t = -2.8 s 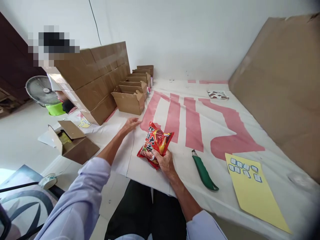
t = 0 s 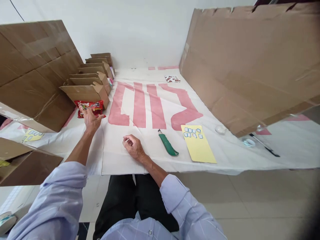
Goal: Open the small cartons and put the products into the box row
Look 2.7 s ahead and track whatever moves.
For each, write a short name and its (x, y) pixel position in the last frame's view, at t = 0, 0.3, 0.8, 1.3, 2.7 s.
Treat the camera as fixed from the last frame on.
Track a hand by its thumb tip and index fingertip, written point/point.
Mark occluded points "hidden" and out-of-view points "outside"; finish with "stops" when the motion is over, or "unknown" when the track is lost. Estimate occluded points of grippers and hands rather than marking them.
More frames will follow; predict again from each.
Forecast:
small brown carton: (25, 165) (25, 165) (25, 165) (36, 154) (115, 162)
right hand: (122, 143)/(121, 140) (136, 142)/(133, 138) (162, 139)/(164, 134) (159, 138)/(161, 132) (128, 166)/(126, 159)

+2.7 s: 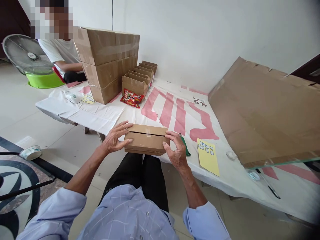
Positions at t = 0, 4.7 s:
right hand: (164, 141)/(164, 137) (226, 155)/(227, 155)

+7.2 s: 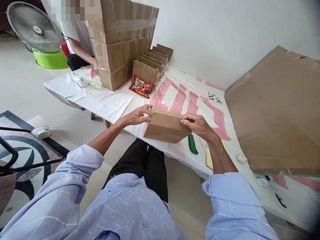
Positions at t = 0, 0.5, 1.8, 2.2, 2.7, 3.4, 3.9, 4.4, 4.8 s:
small brown carton: (167, 126) (172, 129) (170, 128) (168, 128) (169, 122) (189, 113) stops
yellow snack box: hidden (169, 132) (162, 133) (163, 128) (204, 102) (182, 128) (143, 105) (136, 115) (140, 95)
left hand: (152, 120)/(154, 119) (155, 124)/(159, 116) (159, 122)/(158, 112) (148, 139)/(155, 110) (150, 128)/(153, 102) (159, 119)/(156, 106) (131, 106)/(125, 94) (127, 115)/(122, 107) (126, 96)/(123, 85)
right hand: (180, 120)/(181, 123) (181, 142)/(177, 141) (173, 139)/(172, 137) (171, 135)/(169, 130) (220, 106)/(219, 99) (197, 128)/(192, 123) (160, 113)/(164, 99) (146, 117)/(148, 109) (154, 102)/(156, 90)

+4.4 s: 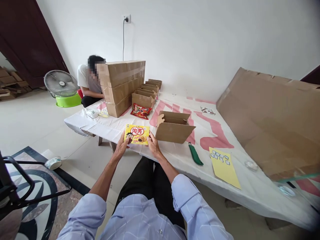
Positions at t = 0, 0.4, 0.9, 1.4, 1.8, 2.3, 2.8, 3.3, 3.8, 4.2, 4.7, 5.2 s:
small brown carton: (174, 128) (174, 128) (174, 128) (174, 128) (174, 128) (174, 128) (173, 126) (165, 122) (156, 119) (159, 120) (164, 121) (166, 123)
yellow snack box: (137, 135) (138, 118) (139, 109) (137, 116) (137, 120) (135, 131) (138, 137) (146, 138) stops
left hand: (130, 135)/(125, 130) (128, 120)/(125, 113) (128, 111)/(125, 103) (129, 118)/(127, 111) (130, 123)/(128, 117) (129, 137)/(129, 130) (132, 142)/(133, 136) (139, 143)/(141, 135) (146, 129)/(144, 120) (147, 130)/(148, 111) (151, 128)/(157, 121) (152, 129)/(159, 124)
right hand: (146, 135)/(147, 129) (149, 122)/(150, 113) (152, 113)/(153, 103) (147, 119)/(149, 112) (146, 123)/(148, 116) (142, 137)/(143, 128) (179, 131)/(179, 122) (173, 127)/(173, 130) (162, 125)/(162, 127) (164, 126)/(164, 129) (170, 129)/(169, 127) (175, 130)/(173, 126)

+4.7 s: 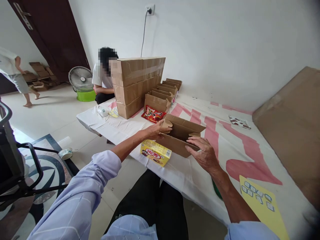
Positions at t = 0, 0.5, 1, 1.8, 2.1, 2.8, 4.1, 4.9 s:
small brown carton: (180, 136) (182, 138) (184, 140) (203, 145) (197, 143) (195, 138) (194, 142) (179, 135)
small blue-edged white sticker: hidden hidden hidden (185, 132) (185, 132) (185, 132) (184, 135) (266, 166)
left hand: (162, 138)/(170, 130) (162, 139)/(172, 135) (163, 142)/(167, 121) (179, 151)/(190, 126) (173, 146)/(184, 124) (174, 149)/(178, 126) (179, 152)/(181, 129) (163, 144)/(168, 126)
right hand: (187, 145)/(185, 142) (193, 146)/(190, 140) (200, 152)/(196, 154) (218, 168)/(215, 163) (214, 167)/(210, 162) (212, 145)/(213, 136) (187, 135)/(185, 136) (270, 161)/(264, 163)

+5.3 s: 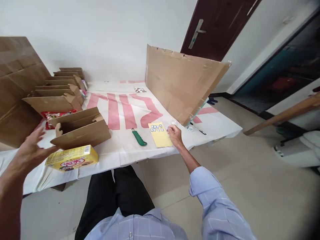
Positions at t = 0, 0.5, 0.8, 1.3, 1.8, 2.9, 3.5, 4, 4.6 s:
small blue-edged white sticker: (167, 130) (169, 135) (170, 131) (165, 131) (163, 132) (158, 134) (160, 133) hidden hidden
yellow sticker sheet: (159, 135) (159, 135) (159, 135) (156, 135) (155, 138) stops
left hand: (59, 143)/(50, 120) (157, 156)/(159, 145) (156, 156)/(156, 150) (157, 156)/(158, 149) (155, 152)/(155, 150) (156, 152)/(155, 151) (157, 143)/(158, 143) stops
right hand: (168, 127)/(168, 130) (170, 133)/(169, 135) (169, 131)/(168, 132) (164, 130)/(163, 131) (162, 132)/(161, 133) (160, 134)/(157, 136) (161, 133)/(159, 134) stops

